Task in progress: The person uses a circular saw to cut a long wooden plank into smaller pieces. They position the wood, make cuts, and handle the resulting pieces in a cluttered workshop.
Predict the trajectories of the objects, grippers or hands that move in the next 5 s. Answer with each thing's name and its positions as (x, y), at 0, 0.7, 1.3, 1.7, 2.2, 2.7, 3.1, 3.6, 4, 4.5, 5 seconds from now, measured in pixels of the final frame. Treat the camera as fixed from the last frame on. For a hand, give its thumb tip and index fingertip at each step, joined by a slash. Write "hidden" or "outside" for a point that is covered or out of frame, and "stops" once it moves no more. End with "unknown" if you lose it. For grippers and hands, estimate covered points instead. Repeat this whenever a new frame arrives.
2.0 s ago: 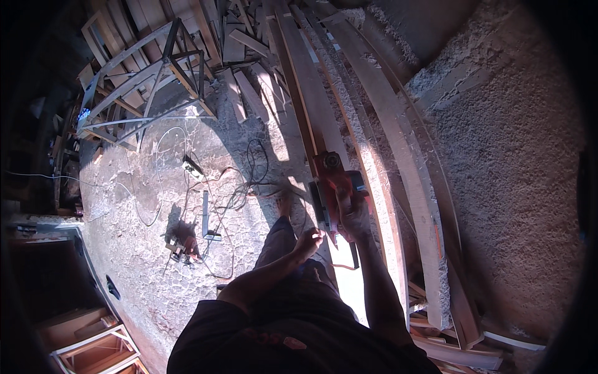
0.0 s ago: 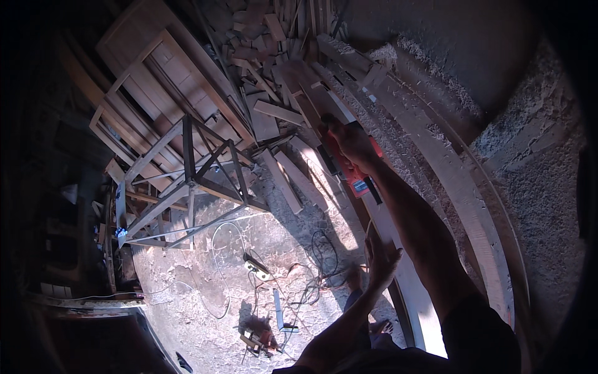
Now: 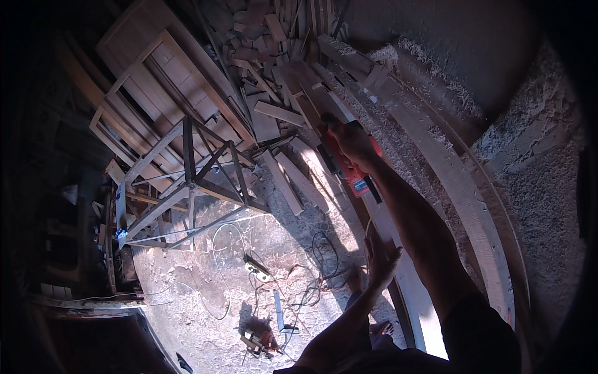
red electric hand planer: (348, 155) (315, 102) (346, 149) (436, 341) (452, 372) (447, 367) (439, 369) (438, 367) (436, 367) (439, 367) (442, 364)
long wooden plank: (353, 201) (339, 170) (361, 211) (370, 226) (389, 263) (377, 281) (325, 247) (333, 249) (350, 246) (398, 260) (413, 287)
left hand: (406, 247)/(374, 225) (392, 227)/(367, 210) (378, 252)/(365, 241) (394, 308)/(378, 298) (415, 306)/(374, 293) (400, 350)/(420, 336) outside/(448, 353) (402, 373)/(443, 346) (401, 372)/(437, 347) outside/(459, 364) outside
right hand: (332, 125)/(330, 135) (298, 75)/(299, 89) (355, 174)/(352, 163) (440, 361)/(437, 349) outside/(449, 370) outside/(439, 372) outside/(433, 372) outside/(435, 368) (437, 372)/(436, 362) (441, 370)/(443, 356) (441, 368)/(443, 355)

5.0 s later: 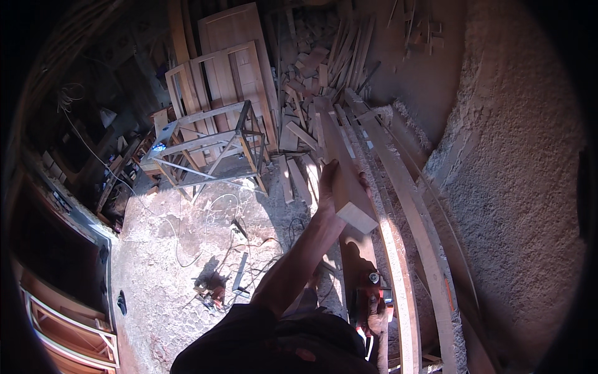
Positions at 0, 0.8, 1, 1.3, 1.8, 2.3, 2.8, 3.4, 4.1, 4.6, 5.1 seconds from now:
red electric hand planer: (374, 299) (373, 300) (375, 301) (375, 307) (386, 307) (353, 200) (336, 156) (338, 162) (328, 120) (327, 114) (326, 103)
long wooden plank: (346, 178) (338, 162) (348, 168) (334, 210) (338, 206) (332, 177) (328, 153) stops
left hand: (329, 161)/(355, 158) (321, 146)/(332, 140) (321, 153)/(341, 147) (354, 237)/(351, 228) (360, 288)/(345, 271) (341, 286)/(337, 285) (355, 221)/(338, 224) (359, 245)/(357, 238) (355, 242)/(346, 231) (349, 244)/(339, 234) (346, 244)/(339, 238)
right hand: (372, 296)/(376, 294) (372, 298)/(375, 295) (375, 299)/(376, 295) (393, 306)/(383, 304) (400, 307)/(391, 302) (365, 193)/(359, 198) (337, 146)/(336, 156) (339, 156)/(340, 165) (325, 107)/(325, 118) (322, 99)/(320, 109) (323, 100)/(326, 102)

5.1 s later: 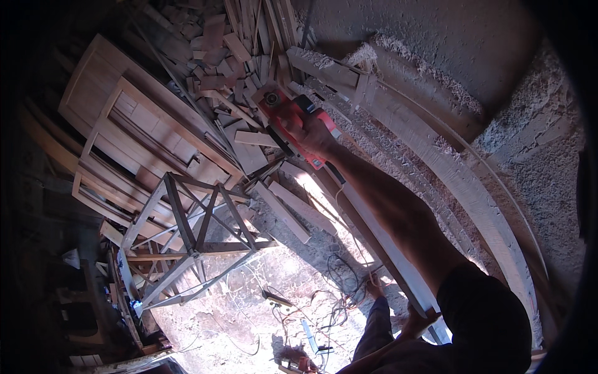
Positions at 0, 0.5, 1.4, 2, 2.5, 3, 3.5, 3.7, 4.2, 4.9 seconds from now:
red electric hand planer: (295, 123) (453, 307) (491, 360) (496, 361) (481, 373) outside outside outside outside outside
long wooden plank: (364, 229) (384, 244) (412, 294) (422, 292) (415, 289) (413, 276) stops
left hand: (432, 316)/(415, 300) (402, 313)/(385, 303) (433, 294)/(410, 279) (439, 311)/(419, 301) (436, 291)/(415, 284) outside/(391, 373) outside outside outside outside
right hand: (286, 124)/(289, 118) (452, 325)/(447, 312) (501, 368)/(498, 352) (503, 367)/(500, 351) outside/(487, 371) outside outside outside outside (326, 357)/(321, 358)

